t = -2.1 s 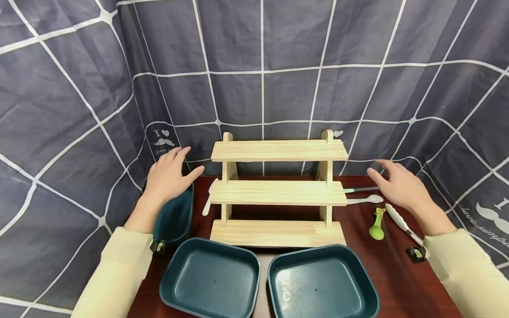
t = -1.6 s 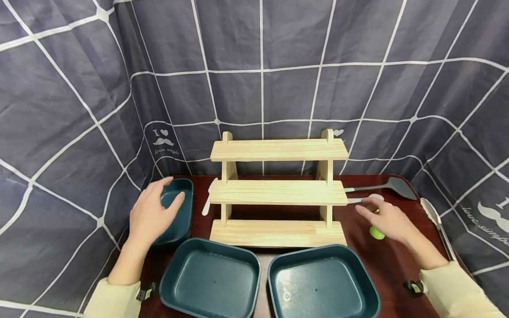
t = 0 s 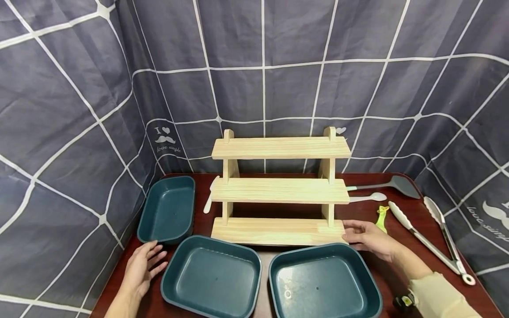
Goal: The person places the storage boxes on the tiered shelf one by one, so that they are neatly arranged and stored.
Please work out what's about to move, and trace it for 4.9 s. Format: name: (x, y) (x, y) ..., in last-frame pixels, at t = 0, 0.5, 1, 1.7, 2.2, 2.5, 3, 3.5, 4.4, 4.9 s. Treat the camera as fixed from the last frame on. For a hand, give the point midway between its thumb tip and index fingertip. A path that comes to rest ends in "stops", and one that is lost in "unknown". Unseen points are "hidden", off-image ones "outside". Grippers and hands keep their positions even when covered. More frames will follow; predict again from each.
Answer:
teal plastic storage box: (167, 209) (167, 209) (167, 208) (165, 210) (164, 210) (164, 210) (163, 211) (164, 210) (162, 205) (161, 197)
left hand: (157, 240) (160, 236) (157, 237) (154, 240) (152, 241) (152, 240) (149, 238) (147, 237) (142, 232) (139, 226)

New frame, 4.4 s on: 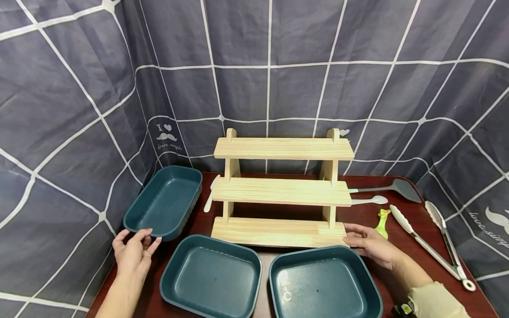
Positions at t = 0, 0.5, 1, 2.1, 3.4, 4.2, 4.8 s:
teal plastic storage box: (164, 203) (163, 195) (163, 187) (166, 159) (222, 135) (256, 132) (278, 133)
left hand: (142, 230) (139, 224) (139, 216) (137, 187) (182, 149) (214, 131) (236, 124)

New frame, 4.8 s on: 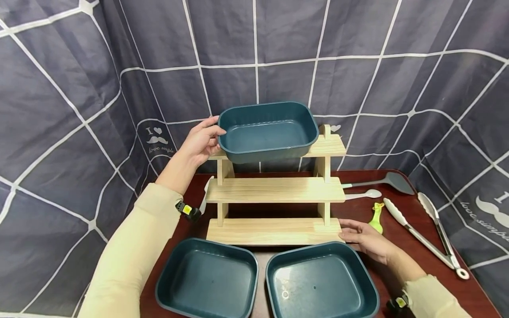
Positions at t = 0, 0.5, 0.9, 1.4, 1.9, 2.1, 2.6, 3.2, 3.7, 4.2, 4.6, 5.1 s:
teal plastic storage box: (268, 132) (278, 131) stops
left hand: (226, 124) (236, 121) (240, 122) (240, 124) (236, 120) (232, 119) (216, 124) (196, 155) (186, 194) (174, 228) (175, 249) (178, 259)

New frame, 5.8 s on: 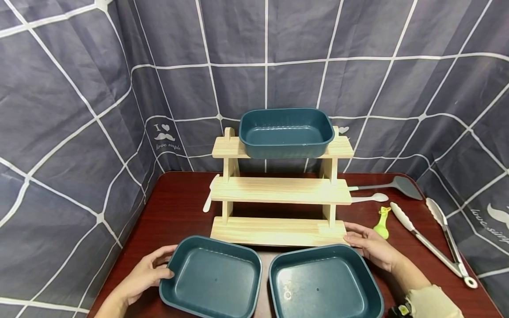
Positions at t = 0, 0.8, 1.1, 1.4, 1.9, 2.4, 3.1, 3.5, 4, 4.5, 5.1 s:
teal plastic storage box: (211, 276) (210, 277) (208, 276) (207, 276) (204, 271) (207, 261) (225, 241) (237, 233) (252, 221) (264, 203) (277, 193)
left hand: (179, 260) (177, 258) (175, 258) (173, 258) (169, 254) (170, 247) (184, 232) (195, 224) (209, 212) (220, 196) (234, 186)

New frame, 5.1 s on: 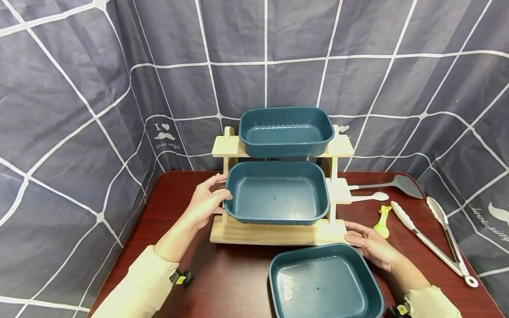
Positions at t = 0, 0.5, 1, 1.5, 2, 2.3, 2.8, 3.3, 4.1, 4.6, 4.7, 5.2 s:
teal plastic storage box: (277, 193) (283, 187) (286, 186) (286, 182) stops
left hand: (234, 185) (241, 180) (245, 178) (245, 174) (246, 172) (245, 171) (238, 170) (222, 178) (209, 210) (219, 217) (220, 219) (222, 221)
right hand: (346, 230) (347, 229) (346, 230) (345, 230) (347, 230) (347, 230) (347, 230) (358, 236) (369, 253) (365, 264) stops

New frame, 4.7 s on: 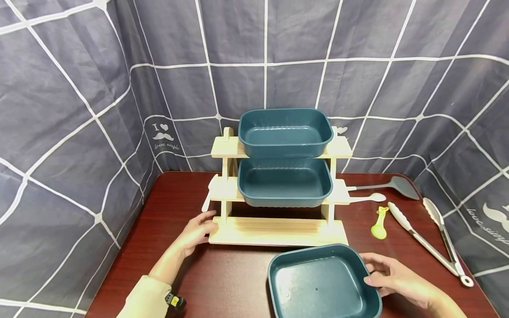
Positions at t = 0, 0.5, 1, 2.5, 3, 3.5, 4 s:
teal plastic storage box: (324, 284) (324, 285) (323, 285) (313, 281) (305, 278) (295, 264) (288, 248)
right hand: (364, 266) (364, 267) (361, 266) (353, 259) (348, 255) (338, 246) (331, 235)

